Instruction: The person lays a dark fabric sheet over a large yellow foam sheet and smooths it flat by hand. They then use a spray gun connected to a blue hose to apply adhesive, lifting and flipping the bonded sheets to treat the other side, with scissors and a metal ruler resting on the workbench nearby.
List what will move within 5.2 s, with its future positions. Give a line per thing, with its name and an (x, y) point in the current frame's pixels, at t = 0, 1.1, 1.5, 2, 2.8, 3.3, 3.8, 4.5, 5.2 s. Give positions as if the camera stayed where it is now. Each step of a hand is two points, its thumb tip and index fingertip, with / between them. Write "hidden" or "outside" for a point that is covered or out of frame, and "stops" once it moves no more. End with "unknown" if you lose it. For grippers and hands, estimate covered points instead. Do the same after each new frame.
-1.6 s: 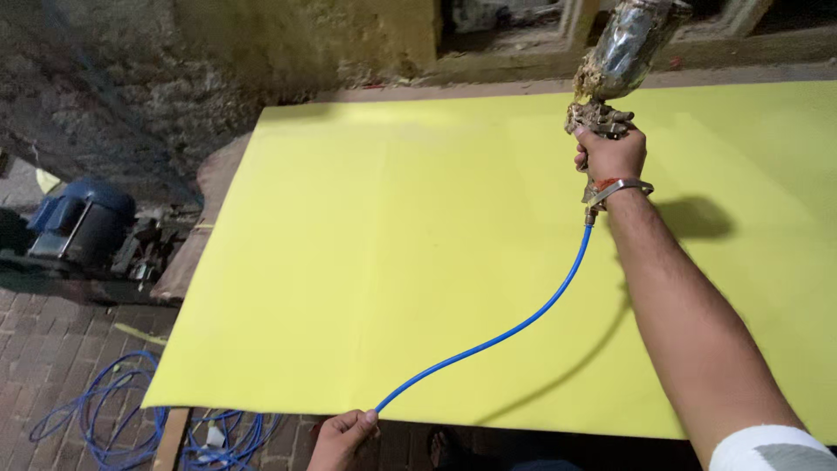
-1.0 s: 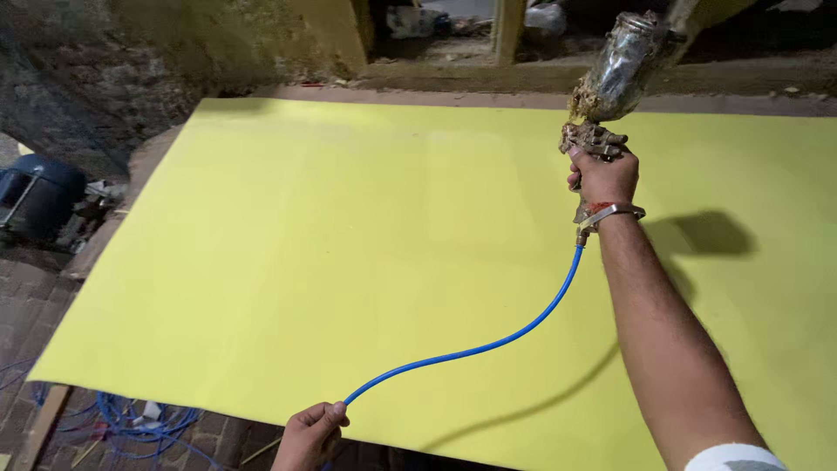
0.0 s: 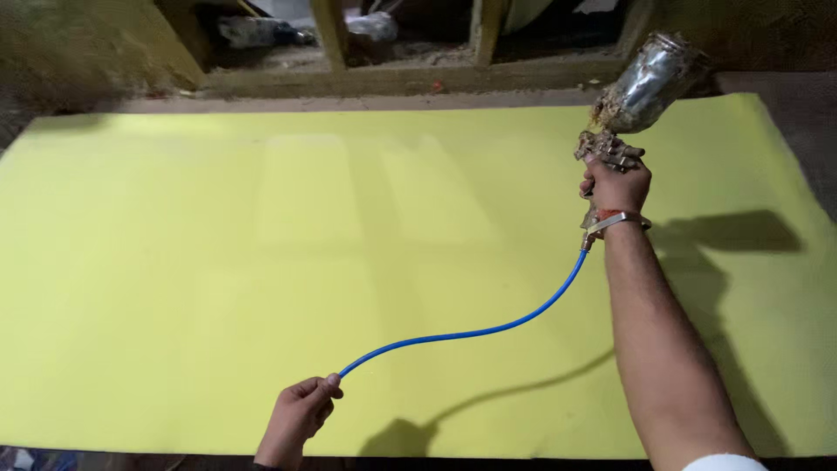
glue-crusted metal spray gun: (611, 136) outside outside outside (562, 377) (295, 320) (95, 300) outside (113, 237)
blue air hose: (484, 332) (674, 367) (714, 463) outside outside outside outside outside (76, 448)
left hand: (334, 379)/(337, 402) (515, 374)/(511, 385) (540, 402)/(529, 410) (534, 449)/(523, 446) outside outside outside outside outside
right hand: (591, 156)/(599, 159) outside outside outside (549, 403)/(556, 404) (295, 344)/(305, 344) (100, 324)/(112, 320) outside (113, 263)/(121, 263)

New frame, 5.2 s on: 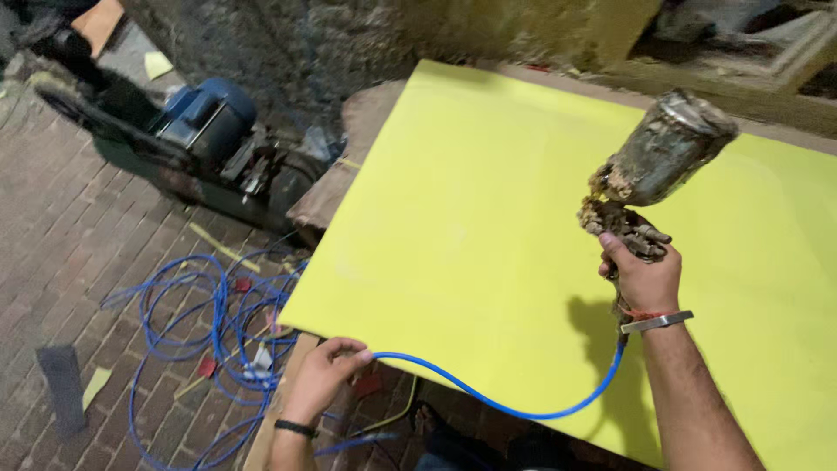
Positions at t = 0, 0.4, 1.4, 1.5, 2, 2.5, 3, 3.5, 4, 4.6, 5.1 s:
glue-crusted metal spray gun: (623, 213) (762, 260) (769, 260) (764, 263) (756, 273) (749, 278) (665, 241) (481, 260) (352, 321) (337, 348) (525, 219)
blue air hose: (497, 406) (588, 440) (746, 369) hidden hidden hidden (625, 435) outside outside outside (493, 420)
left hand: (368, 355)/(364, 352) (439, 378)/(432, 380) (650, 173)/(653, 164) (648, 170)/(651, 166) (646, 166)/(646, 164) (635, 157)/(638, 158) (450, 269)/(444, 269) (283, 391)/(263, 380) outside outside outside
right hand: (608, 239)/(613, 242) (740, 276)/(737, 273) (757, 276)/(743, 274) (754, 280)/(741, 277) (745, 288)/(734, 286) (736, 292)/(724, 290) (661, 261)/(653, 261) (486, 277)/(484, 277) (359, 347)/(360, 338) (343, 376)/(344, 367) (514, 239)/(515, 238)

